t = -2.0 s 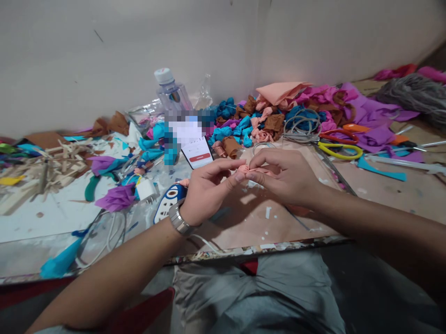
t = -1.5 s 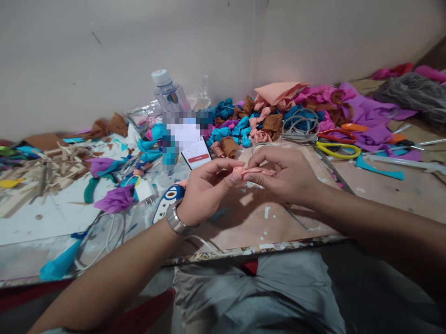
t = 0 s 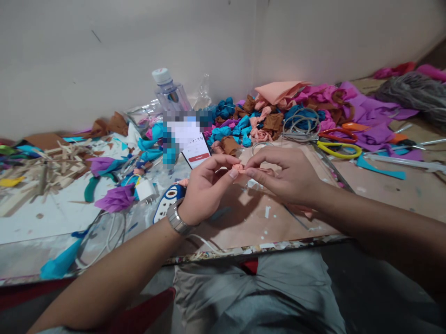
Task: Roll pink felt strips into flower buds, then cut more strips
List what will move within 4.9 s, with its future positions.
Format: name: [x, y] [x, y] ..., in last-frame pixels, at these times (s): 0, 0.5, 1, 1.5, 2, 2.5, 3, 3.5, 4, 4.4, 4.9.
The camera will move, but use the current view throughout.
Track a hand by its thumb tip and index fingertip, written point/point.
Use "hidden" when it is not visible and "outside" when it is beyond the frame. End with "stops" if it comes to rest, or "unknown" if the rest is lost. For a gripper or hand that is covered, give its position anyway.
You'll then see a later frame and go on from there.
left hand: [240, 169]/[240, 164] [240, 171]/[244, 163] [240, 170]/[239, 158] [237, 167]/[237, 161] [241, 171]/[244, 165] [245, 177]/[243, 166] [244, 174]/[243, 164] [238, 173]/[235, 159] [238, 176]/[239, 160] [244, 181]/[244, 160] [239, 175]/[238, 156]

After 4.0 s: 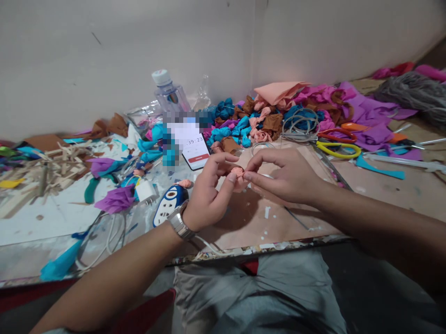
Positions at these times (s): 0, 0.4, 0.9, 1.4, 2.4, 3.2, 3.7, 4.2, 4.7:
left hand: [238, 177]/[239, 160] [244, 182]/[244, 160] [239, 175]/[237, 157] [242, 179]/[243, 155] [243, 178]/[240, 153] [246, 177]/[242, 169] [250, 184]/[242, 175] [247, 181]/[241, 166] [246, 182]/[242, 150]
right hand: [245, 175]/[247, 177] [244, 175]/[249, 176] [243, 177]/[247, 176] [243, 175]/[243, 177] [243, 177]/[234, 171] [247, 170]/[242, 172] [249, 172]/[247, 175] [247, 174]/[245, 172] [244, 177]/[234, 169]

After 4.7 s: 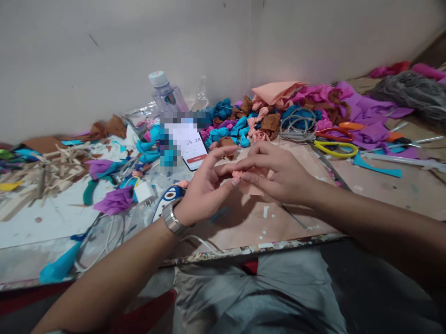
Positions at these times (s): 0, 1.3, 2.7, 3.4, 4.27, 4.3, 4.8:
left hand: [244, 182]/[239, 151] [238, 172]/[235, 165] [241, 173]/[240, 167] [241, 172]/[235, 159] [246, 182]/[246, 175] [245, 181]/[246, 173] [242, 181]/[237, 165]
right hand: [242, 177]/[232, 169] [241, 177]/[243, 171] [238, 176]/[242, 168] [241, 176]/[235, 170] [241, 175]/[242, 170] stops

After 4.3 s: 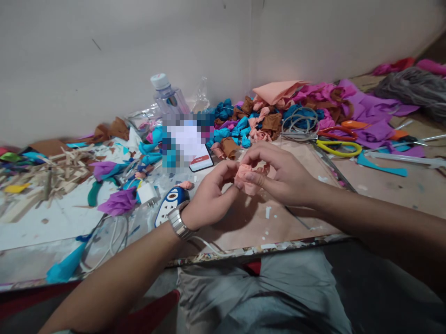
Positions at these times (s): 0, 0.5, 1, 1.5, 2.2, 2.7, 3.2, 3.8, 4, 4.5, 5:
left hand: [247, 182]/[248, 173] [244, 181]/[239, 165] [242, 181]/[245, 174] [244, 182]/[240, 170] [243, 183]/[240, 172] [243, 180]/[242, 170] [244, 180]/[241, 163] [244, 179]/[240, 152] [243, 178]/[241, 156] [239, 173]/[237, 165] [238, 173]/[236, 167]
right hand: [244, 176]/[244, 171] [241, 181]/[241, 171] [240, 187]/[246, 172] [243, 181]/[250, 173] [243, 180]/[250, 181] [241, 177]/[249, 176] [241, 178]/[250, 171] [243, 179]/[243, 170] [242, 183]/[246, 171] [241, 181]/[249, 172] [242, 179]/[248, 178]

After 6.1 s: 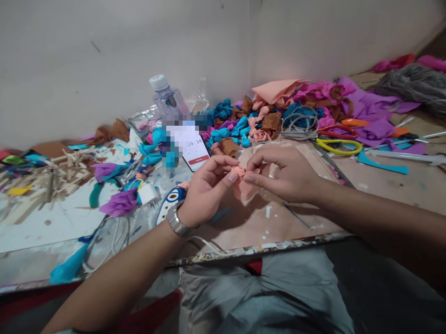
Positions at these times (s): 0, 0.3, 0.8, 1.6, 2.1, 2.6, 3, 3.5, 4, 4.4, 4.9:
peach-pink felt strip flower bud: [240, 174] [240, 175] [243, 171] [245, 170] [244, 177] [243, 179] [243, 176] [245, 173] [246, 176] [246, 182] [247, 196]
left hand: [238, 174]/[238, 164] [240, 174]/[238, 166] [231, 166]/[233, 175] [238, 171]/[235, 168] [247, 187]/[248, 170] [244, 181]/[240, 175] [240, 178]/[239, 167] [249, 185]/[245, 166] [252, 190]/[252, 183] [250, 199]/[261, 189] [254, 209]/[266, 199]
right hand: [242, 178]/[249, 177] [242, 178]/[246, 173] [245, 174]/[241, 166] [246, 169]/[245, 162] [241, 181]/[239, 167] [245, 179]/[242, 169] [242, 180]/[238, 168] [244, 180]/[242, 169] [243, 185]/[246, 175] [240, 195]/[247, 181] [243, 204]/[251, 193]

